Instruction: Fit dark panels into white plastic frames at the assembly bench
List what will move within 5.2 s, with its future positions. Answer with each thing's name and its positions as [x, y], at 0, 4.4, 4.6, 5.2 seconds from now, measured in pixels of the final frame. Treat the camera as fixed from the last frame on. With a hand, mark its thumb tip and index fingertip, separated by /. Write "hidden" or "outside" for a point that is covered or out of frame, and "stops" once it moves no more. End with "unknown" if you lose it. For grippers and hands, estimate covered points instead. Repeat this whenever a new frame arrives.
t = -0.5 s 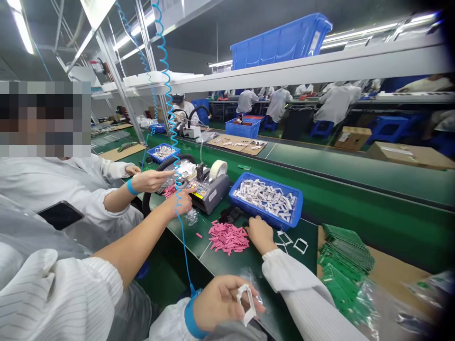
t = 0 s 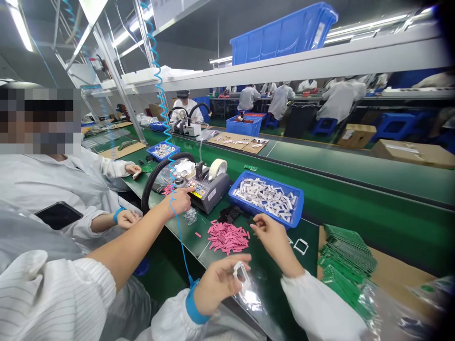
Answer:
white plastic frame: [242, 277] [288, 311] [291, 326] [288, 319]
dark glass panel: [254, 222] [293, 287] stops
left hand: [242, 286]/[249, 269] [294, 337]/[312, 312] outside/[310, 329] outside/[306, 318]

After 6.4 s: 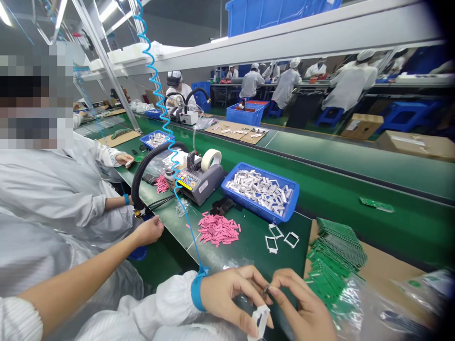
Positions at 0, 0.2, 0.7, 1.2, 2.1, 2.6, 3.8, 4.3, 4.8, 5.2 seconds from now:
white plastic frame: [259, 322] [259, 321] [250, 283] [245, 280] [242, 289] [252, 296] [266, 329] [262, 319] [229, 255] [251, 287]
dark glass panel: [267, 290] [266, 288] [261, 276] [253, 269] [268, 295] [271, 291] [279, 300] [273, 291] [246, 255] [273, 285]
left hand: outside/[278, 323] outside/[278, 320] [247, 283]/[265, 278] [246, 279]/[254, 278] [237, 280]/[263, 298] [243, 294]/[270, 298] outside/[284, 326] [261, 336]/[277, 315] [223, 246]/[240, 253] [241, 272]/[267, 284]
right hand: [270, 284]/[273, 300] [270, 283]/[271, 297] [274, 287]/[272, 295] [254, 284]/[250, 268] [275, 312]/[270, 281] [283, 306]/[282, 278] [287, 292]/[288, 302] [278, 285]/[277, 291] [250, 281]/[250, 293] [297, 310]/[289, 272]

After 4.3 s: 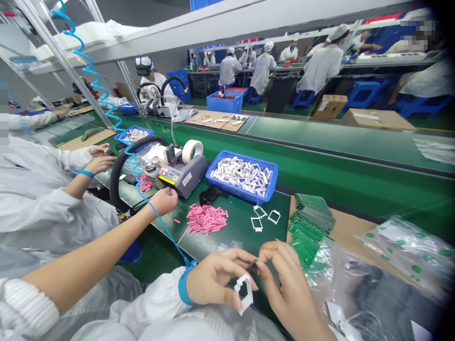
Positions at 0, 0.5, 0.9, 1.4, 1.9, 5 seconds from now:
white plastic frame: [244, 294] [211, 241] [229, 267] [240, 276] [248, 283] [236, 264]
dark glass panel: [254, 266] [228, 238] [250, 262] [257, 270] [250, 284] [236, 264]
left hand: [243, 310]/[258, 287] [205, 234]/[222, 238] [219, 255]/[245, 262] [231, 267]/[257, 274] [241, 286]/[261, 283] [229, 266]/[247, 259]
right hand: [259, 259]/[259, 266] [238, 261]/[238, 271] [273, 279]/[266, 247] [261, 278]/[259, 255] [255, 290]/[256, 274] unknown

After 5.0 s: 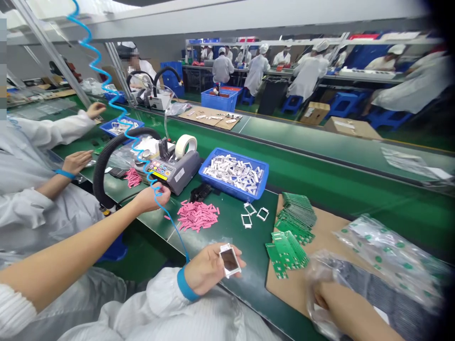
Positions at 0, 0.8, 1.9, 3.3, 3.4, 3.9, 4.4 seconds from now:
white plastic frame: [229, 260] [232, 262] [247, 271] [212, 244] [208, 243] [236, 274] [238, 259]
dark glass panel: [229, 260] [232, 262] [247, 271] [212, 244] [208, 243] [236, 274] [238, 259]
white backlight panel: hidden [327, 296] [267, 262] [223, 231] [221, 230] [247, 251] [259, 250]
left hand: [223, 261]/[240, 254] [223, 264]/[243, 255] [241, 267]/[258, 267] [204, 239]/[222, 229] [204, 246]/[221, 238] [229, 273]/[247, 273] [233, 265]/[246, 250]

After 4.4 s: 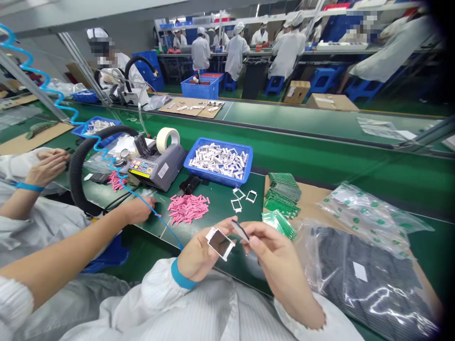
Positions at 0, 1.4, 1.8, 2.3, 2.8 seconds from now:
white plastic frame: [220, 243] [192, 224] [195, 227] [202, 230] [200, 229]
white backlight panel: [240, 231] [192, 222] [193, 225] [201, 229] [199, 227]
small pink strip: hidden [209, 200] [214, 198] [211, 228] [206, 233]
left hand: [215, 250]/[229, 233] [189, 220]/[194, 213] [188, 224]/[197, 218] [195, 230]/[206, 220] [192, 229]/[200, 216]
right hand: [244, 235]/[240, 234] [210, 201]/[213, 200] [217, 199]/[217, 203] [222, 221]/[215, 227] [205, 233]/[209, 223]

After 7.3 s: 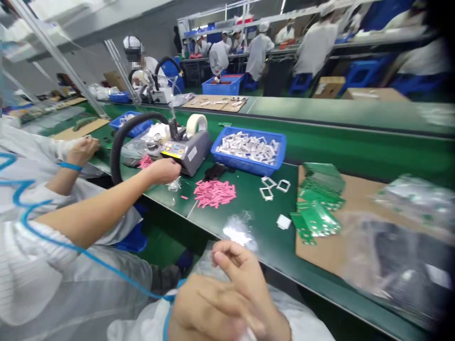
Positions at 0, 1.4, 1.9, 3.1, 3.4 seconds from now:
white plastic frame: [249, 335] [301, 182] [298, 184] [269, 203] [267, 211]
left hand: [229, 252]/[242, 252] [295, 173]/[299, 172] [293, 175]/[299, 173] [271, 211]/[277, 209] [260, 201]/[268, 196]
right hand: [213, 252]/[214, 257] [311, 178]/[312, 189] [306, 179]/[309, 192] [289, 219]/[278, 213] [308, 218]/[300, 205]

